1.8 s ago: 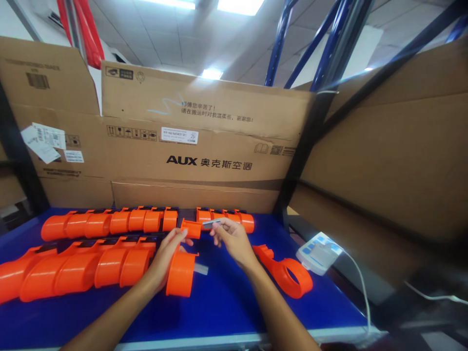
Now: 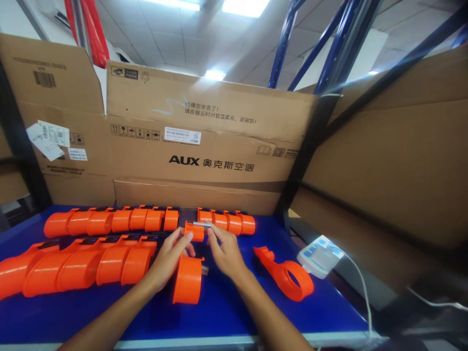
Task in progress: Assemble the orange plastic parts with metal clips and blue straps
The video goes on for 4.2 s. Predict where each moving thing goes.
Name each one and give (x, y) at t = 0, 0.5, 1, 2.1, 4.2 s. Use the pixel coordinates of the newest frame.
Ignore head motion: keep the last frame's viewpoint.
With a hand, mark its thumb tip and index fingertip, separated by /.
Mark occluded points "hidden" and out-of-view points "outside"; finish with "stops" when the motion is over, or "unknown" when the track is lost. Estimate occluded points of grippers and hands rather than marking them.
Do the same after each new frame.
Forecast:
orange plastic tape dispenser: (189, 270) (172, 256) (171, 253) (197, 285) (177, 263)
small flat metal clip: (203, 224) (179, 212) (175, 211) (205, 236) (183, 221)
left hand: (192, 233)/(192, 237) (178, 223)/(177, 235) (169, 218)/(172, 235) (202, 244)/(201, 254) (181, 230)/(179, 236)
right hand: (208, 230)/(202, 231) (202, 246)/(191, 228) (189, 264)/(181, 260) unknown

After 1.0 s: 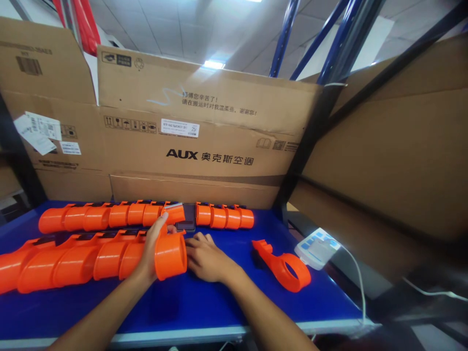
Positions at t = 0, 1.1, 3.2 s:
orange plastic tape dispenser: (170, 248) (196, 278) (176, 257)
small flat metal clip: (173, 206) (204, 230) (181, 216)
left hand: (167, 213)/(171, 229) (201, 239)/(200, 248) (180, 225)/(178, 230)

